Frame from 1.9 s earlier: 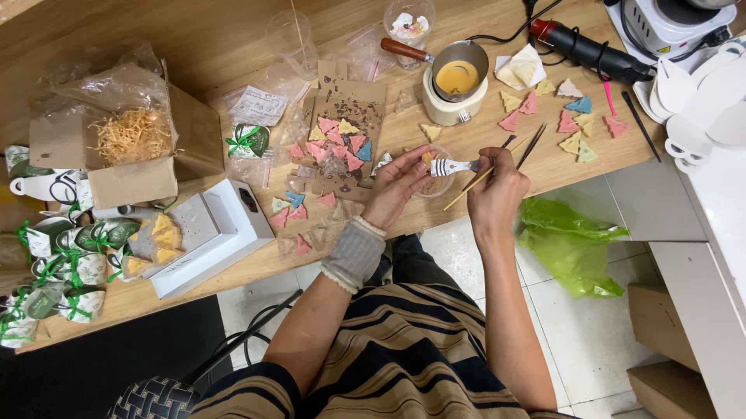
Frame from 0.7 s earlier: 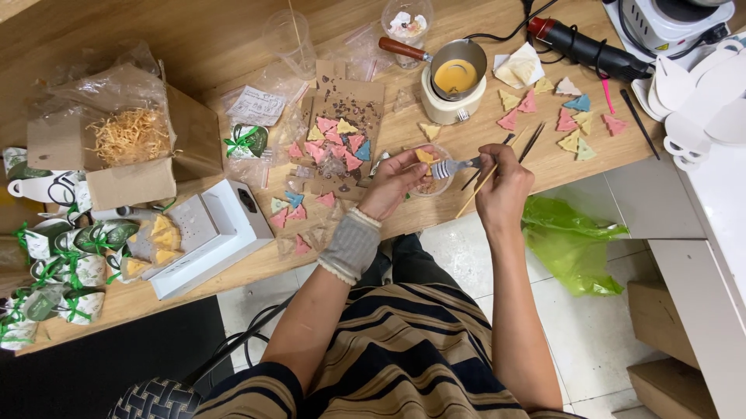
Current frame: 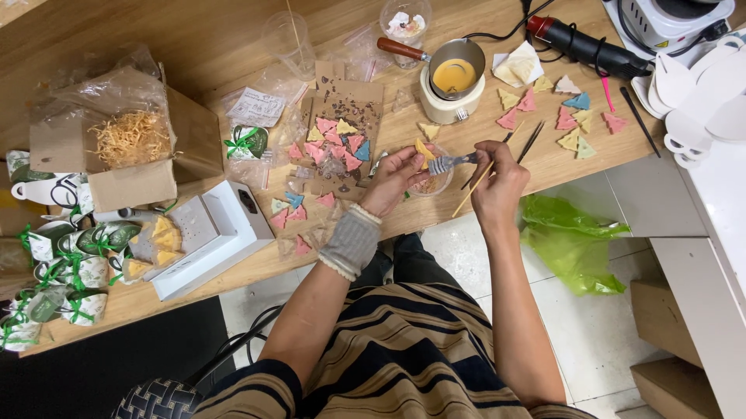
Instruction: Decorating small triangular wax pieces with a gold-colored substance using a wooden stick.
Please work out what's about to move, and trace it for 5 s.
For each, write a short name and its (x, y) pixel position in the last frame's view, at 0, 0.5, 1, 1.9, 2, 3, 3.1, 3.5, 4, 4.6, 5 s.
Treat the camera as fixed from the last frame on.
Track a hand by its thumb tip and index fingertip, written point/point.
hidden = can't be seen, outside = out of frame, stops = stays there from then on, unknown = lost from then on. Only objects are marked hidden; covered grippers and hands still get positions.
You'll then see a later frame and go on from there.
small shiny metal scraper: (448, 164) (448, 167) (450, 163) (446, 161) (447, 162) (462, 176) (463, 175) (467, 174) (467, 168) stops
thin wooden stick: (483, 175) (482, 182) (483, 180) (478, 178) (482, 175) (493, 178) (494, 174) (501, 165) (483, 172) (489, 146) (489, 146)
right hand: (483, 150)/(481, 147) (484, 150)/(482, 148) (487, 148)/(484, 146) (480, 155)/(481, 151) (481, 154)/(482, 150) (494, 162)/(493, 160) (495, 160)/(493, 159) (496, 153)/(493, 152) (484, 162)/(486, 150) (502, 147)/(518, 138) (469, 177)/(488, 177)

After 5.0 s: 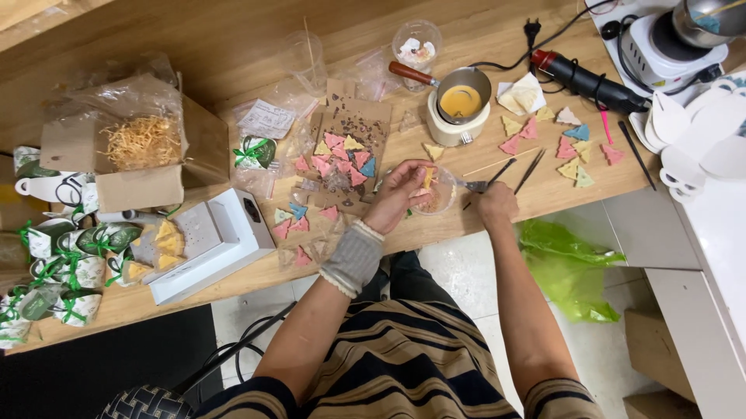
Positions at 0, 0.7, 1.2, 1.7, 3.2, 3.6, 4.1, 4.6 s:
thin black brush: (491, 182) (508, 198) (468, 203) (468, 217) (478, 202) (481, 205) (475, 219) (484, 215)
left hand: (420, 170)/(430, 166) (416, 166)/(428, 161) (416, 172)/(427, 157) (412, 163)/(425, 155) (416, 156)/(428, 161) (417, 155)/(428, 161) (415, 146)/(430, 153) (416, 145)/(430, 152)
right hand: (470, 194)/(488, 195) (542, 186)/(539, 183) (502, 187)/(498, 186) (494, 199)/(489, 197) (503, 178)/(497, 178) (509, 179)/(503, 178) (500, 183)/(493, 183) (505, 181)/(497, 181)

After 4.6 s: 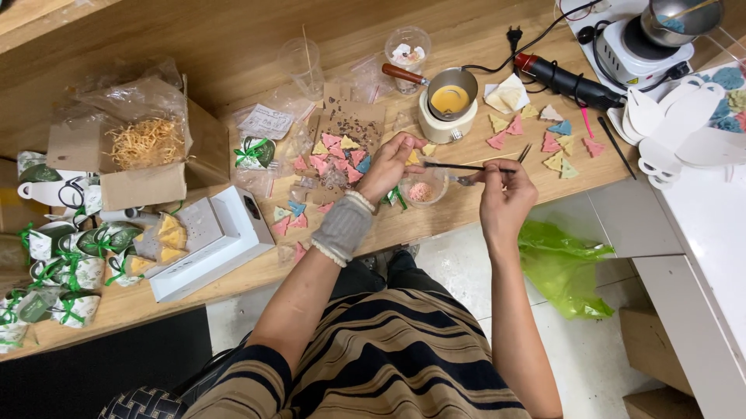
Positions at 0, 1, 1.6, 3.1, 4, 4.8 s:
yellow tree-shaped wax piece: (413, 157) (409, 153) (401, 154) (454, 178) (476, 170) (476, 170)
thin black brush: (469, 168) (472, 162) (453, 162) (476, 159) (501, 173) (467, 163)
left hand: (407, 136)/(421, 143) (403, 133)/(416, 143) (392, 137)/(411, 146) (431, 156)/(465, 166) (404, 163)/(401, 140) (437, 207)/(426, 152)
right hand: (490, 163)/(484, 165) (493, 160)/(488, 160) (479, 159)/(475, 160) (443, 194)/(468, 173) (501, 175)/(501, 166) (479, 160)/(477, 159)

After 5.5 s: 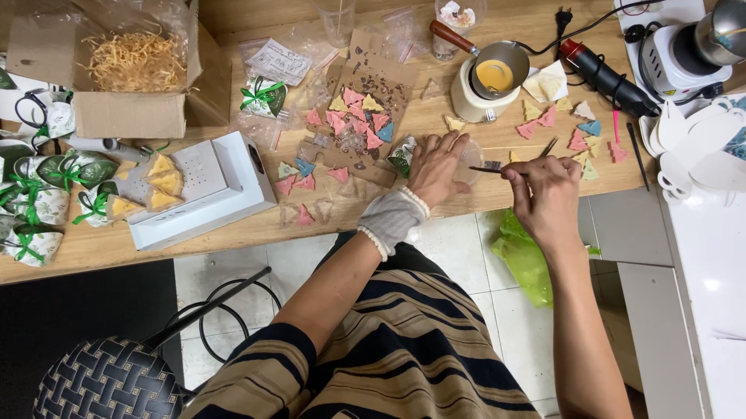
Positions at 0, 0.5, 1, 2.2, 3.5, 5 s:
thin wooden stick: (511, 147) (511, 147) (511, 147) (511, 147) (511, 147) (525, 161)
thin black brush: (511, 173) (516, 155) (512, 165) (510, 173) (377, 162) (392, 147)
yellow wax triangle in clear mold: (161, 166) (161, 166) (161, 166) (161, 166) (249, 144) (449, 172)
left hand: (466, 195)/(464, 133) (465, 194)/(464, 135) (468, 197)/(462, 135) (307, 181)/(310, 183) (258, 158)/(235, 128) (455, 190)/(446, 135)
right hand: (509, 171)/(510, 173) (530, 141)/(525, 151) (547, 158)/(535, 164) (546, 193)/(538, 187) (390, 213)/(392, 210) (556, 159)/(570, 152)

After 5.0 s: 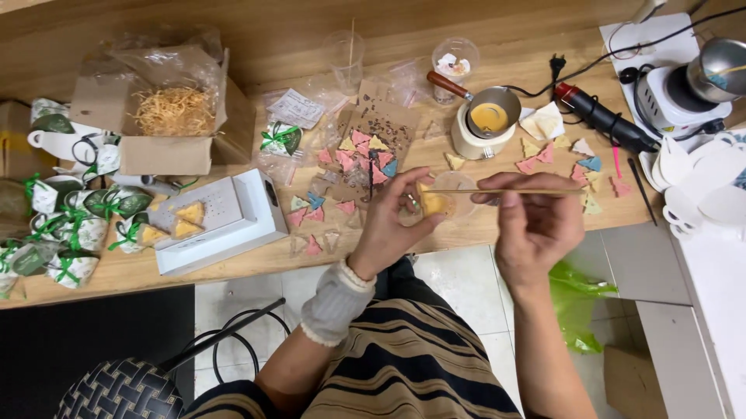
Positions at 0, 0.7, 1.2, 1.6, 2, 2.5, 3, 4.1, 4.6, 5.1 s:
thin wooden stick: (501, 191) (486, 218) (483, 238) (476, 245) (475, 236) (465, 245) (471, 238) (478, 233) stops
yellow wax triangle in clear mold: (432, 201) (434, 207) (424, 196) stops
left hand: (439, 218)/(427, 168) (446, 226)/(432, 179) (440, 213)/(421, 182) (433, 209)/(413, 185) (434, 211)/(413, 187) (428, 207)/(410, 186) (430, 208)/(408, 188) (433, 210)/(408, 189) stops
right hand: (515, 188)/(528, 182) (461, 205)/(470, 199) (433, 206)/(437, 205) (430, 206)/(436, 208) (432, 204)/(435, 205) (428, 206)/(432, 209) (430, 206)/(435, 209) (433, 203)/(437, 206) (437, 202)/(442, 207) (441, 201)/(444, 205)

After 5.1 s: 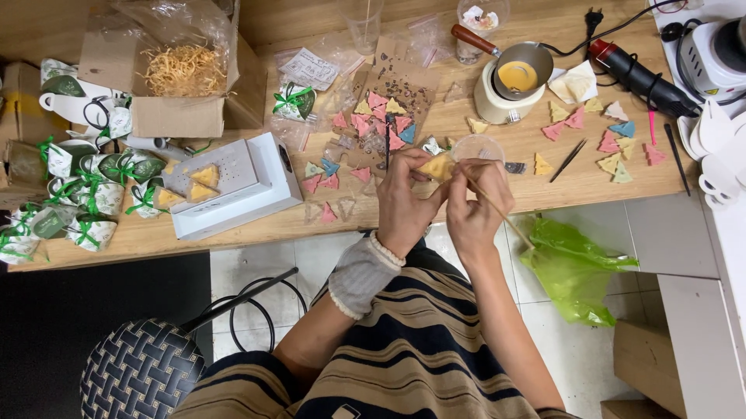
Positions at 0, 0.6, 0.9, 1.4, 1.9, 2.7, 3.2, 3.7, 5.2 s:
thin wooden stick: (495, 207) (501, 202) (501, 202) (504, 200) (511, 196) (508, 202) (504, 198) (498, 195) (511, 198)

